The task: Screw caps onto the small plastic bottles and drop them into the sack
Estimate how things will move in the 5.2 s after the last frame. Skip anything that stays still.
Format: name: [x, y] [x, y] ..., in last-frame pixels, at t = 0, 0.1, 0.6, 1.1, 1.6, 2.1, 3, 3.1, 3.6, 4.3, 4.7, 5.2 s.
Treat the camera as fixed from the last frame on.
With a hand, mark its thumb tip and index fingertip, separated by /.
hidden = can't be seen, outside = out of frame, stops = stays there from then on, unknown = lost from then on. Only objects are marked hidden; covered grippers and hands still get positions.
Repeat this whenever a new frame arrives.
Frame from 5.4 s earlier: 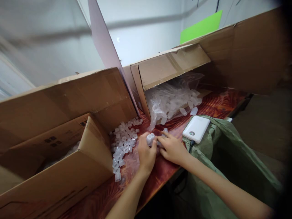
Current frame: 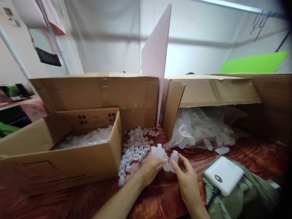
bunch of small translucent bottles: [159, 155] [160, 155] [160, 157] [157, 156] [168, 165] [165, 163] [175, 175] [177, 175] [191, 206] outside outside outside
small translucent plastic bottle: [173, 162] [173, 162] [167, 162] [165, 164] [174, 167] [182, 169] [182, 179] [188, 184] [239, 218] outside outside outside
left hand: [169, 161]/[165, 155] [169, 162]/[166, 155] [169, 163]/[167, 154] [168, 162]/[166, 157] [180, 180]/[172, 162] [172, 167]/[169, 160] [188, 192]/[184, 177] [187, 190]/[184, 177] outside outside outside outside
right hand: [175, 160]/[177, 154] [172, 161]/[175, 154] [171, 160]/[168, 155] [171, 160]/[166, 156] [178, 160]/[174, 165] [194, 160]/[187, 165] [189, 159]/[178, 163] [196, 165]/[184, 161] outside/[239, 204] outside outside outside

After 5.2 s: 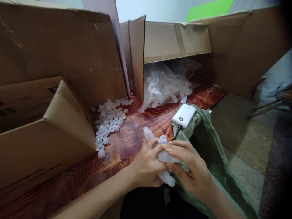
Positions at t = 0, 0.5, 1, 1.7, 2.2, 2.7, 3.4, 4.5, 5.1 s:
bunch of small translucent bottles: [159, 156] [154, 146] [142, 133] [145, 138] [151, 141] [150, 142] [150, 147] [151, 140] [154, 140]
small translucent plastic bottle: hidden [154, 103] [156, 115] [160, 144] [163, 148] [161, 148] hidden hidden hidden
small translucent plastic bottle: [184, 100] [184, 100] [184, 100] [184, 100] [185, 96] [189, 93] [164, 146] [162, 141] [160, 142]
left hand: [165, 172]/[170, 167] [165, 157]/[167, 152] [157, 141]/[155, 136] [162, 148]/[158, 141] [157, 153]/[159, 145] [159, 151]/[159, 142] [162, 157]/[165, 141] [164, 151]/[161, 134] [162, 151]/[161, 133]
right hand: [172, 162]/[167, 152] [168, 106]/[162, 108] unknown

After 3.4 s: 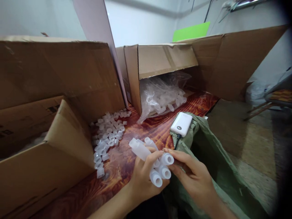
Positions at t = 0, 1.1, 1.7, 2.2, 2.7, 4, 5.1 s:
bunch of small translucent bottles: [151, 161] [151, 153] [154, 152] [152, 153] [128, 181] hidden [138, 188]
small translucent plastic bottle: [166, 158] [161, 151] [161, 152] [159, 151] hidden hidden hidden
left hand: [163, 171]/[164, 154] [166, 164]/[161, 146] [164, 164]/[161, 145] [160, 165]/[160, 147] [145, 195]/[138, 173] unknown
right hand: [170, 166]/[167, 155] [166, 160]/[161, 149] [165, 148]/[161, 153] [170, 133]/[165, 137] [120, 143]/[117, 141] unknown

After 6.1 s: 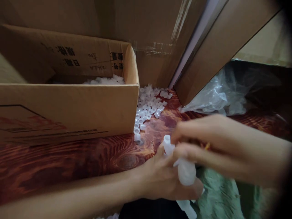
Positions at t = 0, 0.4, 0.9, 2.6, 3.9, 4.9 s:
bunch of small translucent bottles: [179, 173] [186, 182] [180, 175] [186, 183] [191, 184] [188, 186]
small translucent plastic bottle: hidden hidden hidden hidden [232, 132] [197, 189]
translucent plastic cap: [187, 172] [190, 208] [181, 193] [194, 206] [192, 207] [198, 212]
translucent plastic cap: hidden [141, 123] [213, 170] [213, 187] [215, 196] hidden
left hand: [190, 189]/[191, 181] [190, 205]/[191, 199] [186, 194]/[185, 193] [195, 212]/[186, 198] [191, 203]/[194, 200] [194, 210]/[193, 195]
right hand: [171, 143]/[187, 154] [145, 130]/[143, 129] [220, 175]/[211, 166] [220, 185]/[215, 185] [218, 126]/[217, 117] unknown

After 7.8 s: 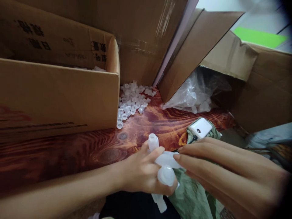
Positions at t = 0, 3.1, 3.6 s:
bunch of small translucent bottles: [161, 170] [167, 169] [166, 168]
translucent plastic cap: [167, 176] [181, 180] [179, 179]
left hand: [168, 179]/[170, 177] [171, 184]/[169, 175] [174, 184]/[162, 175]

